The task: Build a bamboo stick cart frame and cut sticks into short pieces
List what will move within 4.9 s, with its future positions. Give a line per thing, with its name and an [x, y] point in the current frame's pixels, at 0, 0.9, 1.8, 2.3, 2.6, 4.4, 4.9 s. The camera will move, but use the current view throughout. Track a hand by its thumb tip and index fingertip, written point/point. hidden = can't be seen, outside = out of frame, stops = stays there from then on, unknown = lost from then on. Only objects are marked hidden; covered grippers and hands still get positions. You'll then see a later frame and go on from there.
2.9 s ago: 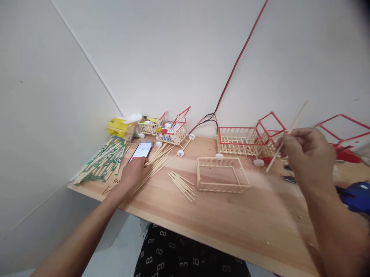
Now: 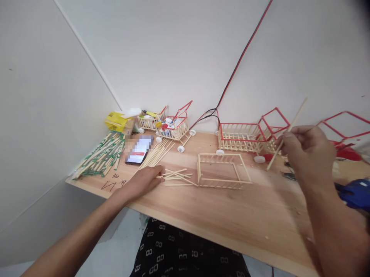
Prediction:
long bamboo stick: [287, 134] [288, 134] [284, 134] [282, 135] [281, 135] hidden [272, 140]
bunch of short bamboo sticks: [178, 177] [182, 172] [180, 167] [180, 170] [182, 170] [185, 159] [187, 159]
left hand: [162, 178]/[161, 178] [179, 167]/[184, 163] [181, 161]/[185, 155] [178, 169]/[172, 168] [182, 186]/[176, 168] [172, 162]/[172, 158] [173, 166]/[176, 166]
right hand: [283, 136]/[288, 134] [283, 136]/[288, 134] [281, 137]/[285, 135] [279, 136]/[282, 135] [277, 136]/[280, 135] unknown

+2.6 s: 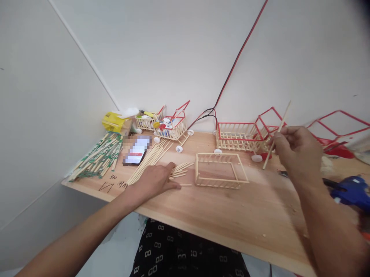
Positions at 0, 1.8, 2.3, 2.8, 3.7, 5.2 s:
long bamboo stick: [277, 135] hidden [268, 140] [269, 139] [263, 146] [264, 160]
bunch of short bamboo sticks: [180, 170] [183, 159] stops
short bamboo stick piece: hidden hidden hidden [170, 174] [215, 150] [204, 139]
left hand: [180, 186]/[174, 168] [170, 162]/[170, 159] [171, 166]/[175, 166] [175, 174]/[169, 177] [220, 146]/[219, 144] [207, 136]/[208, 138]

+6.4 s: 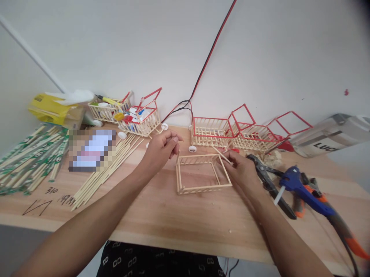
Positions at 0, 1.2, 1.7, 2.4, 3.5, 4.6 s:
long bamboo stick: [224, 157] [224, 157] [226, 157] [256, 155] [230, 152] [246, 130]
rectangular bamboo cart frame: [202, 174] [202, 176] [202, 176] [205, 181] [207, 181] [195, 178]
short bamboo stick piece: [176, 142] [175, 143] [176, 142] [199, 145] hidden hidden
left hand: [180, 138]/[182, 141] [178, 140]/[183, 142] [178, 139]/[182, 142] [209, 151]/[210, 143] [179, 191]/[175, 198] [166, 176]/[161, 185]
right hand: [220, 159]/[221, 164] [218, 160]/[218, 163] [219, 160]/[219, 162] [239, 150]/[237, 156] [226, 158]/[224, 167] [223, 123]/[222, 131]

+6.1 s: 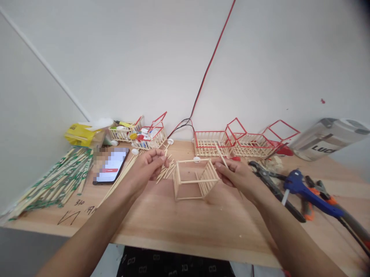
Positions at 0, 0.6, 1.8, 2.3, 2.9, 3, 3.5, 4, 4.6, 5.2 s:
long bamboo stick: [223, 159] [225, 171] [228, 169] [240, 178] [230, 168] [225, 165] [242, 186] [237, 186] [234, 186] [265, 230]
rectangular bamboo cart frame: [195, 180] [201, 197] [198, 193] [205, 196] [210, 199] [215, 199] [217, 199] [215, 199] stops
short bamboo stick piece: [166, 154] [179, 170] [172, 172] [158, 181] [184, 163] [191, 167] [188, 172] [189, 171] [188, 172] [182, 173]
left hand: [169, 156]/[166, 159] [181, 174]/[183, 175] [182, 172]/[180, 176] [170, 181]/[167, 182] [197, 169]/[192, 163] [198, 169]/[197, 169] [194, 170]/[193, 179] [193, 172]/[190, 181] [193, 172]/[192, 181] [189, 173]/[181, 183]
right hand: [215, 163]/[216, 172] [219, 178]/[215, 187] [218, 174]/[216, 173] [230, 180]/[230, 182] [221, 170]/[217, 171] [218, 167]/[215, 169] [248, 191]/[244, 202] [243, 190]/[239, 203] [239, 189]/[236, 202] [244, 225]/[243, 230]

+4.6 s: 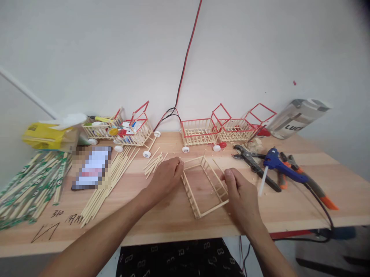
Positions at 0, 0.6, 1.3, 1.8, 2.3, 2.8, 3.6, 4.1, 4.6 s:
long bamboo stick: [221, 171] [250, 205] [232, 175] [219, 213] [230, 188] [241, 230] [225, 222] [224, 214] [228, 218]
rectangular bamboo cart frame: [204, 187] [201, 186] [199, 188] [198, 188] [200, 183] [202, 186] [199, 182] stops
short bamboo stick piece: [177, 163] [171, 165] [154, 204] [167, 176] [171, 199] [174, 214] [179, 166] hidden hidden
left hand: [182, 162]/[182, 172] [178, 164]/[171, 176] [171, 205]/[171, 205] [171, 176]/[173, 179] [181, 193]/[173, 202] [186, 203]/[179, 214] [187, 168]/[185, 156] stops
right hand: [226, 173]/[224, 185] [232, 205]/[231, 209] [226, 180]/[226, 189] [216, 213]/[207, 199] [223, 183]/[216, 179] [228, 213]/[220, 197] [221, 208]/[208, 197] [220, 201]/[209, 194] [221, 204]/[212, 190]

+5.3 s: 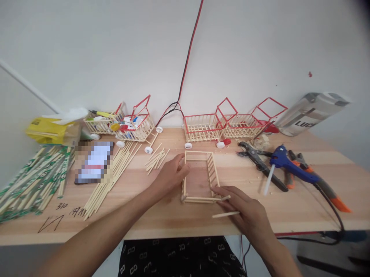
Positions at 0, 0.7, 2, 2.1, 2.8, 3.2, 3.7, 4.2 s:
long bamboo stick: [227, 215] [222, 198] [243, 141] [240, 142] [226, 147] [228, 153] [217, 164] [213, 171]
rectangular bamboo cart frame: [201, 178] [194, 172] [194, 171] [194, 171] [194, 171] [194, 171] [189, 167] [185, 167]
short bamboo stick piece: hidden hidden [164, 143] [167, 144] [161, 191] [196, 205] hidden hidden
left hand: [188, 166]/[188, 156] [181, 159]/[179, 154] [166, 143]/[169, 149] [168, 144]/[173, 149] [163, 193]/[163, 193] [207, 202]/[211, 202] [199, 191]/[201, 191] [193, 189]/[194, 191]
right hand: [221, 200]/[212, 191] [216, 190]/[207, 177] [224, 143]/[218, 143] [226, 145]/[220, 145] [221, 151]/[218, 154] [222, 154]/[217, 158] [212, 167]/[208, 174] [207, 173]/[205, 182]

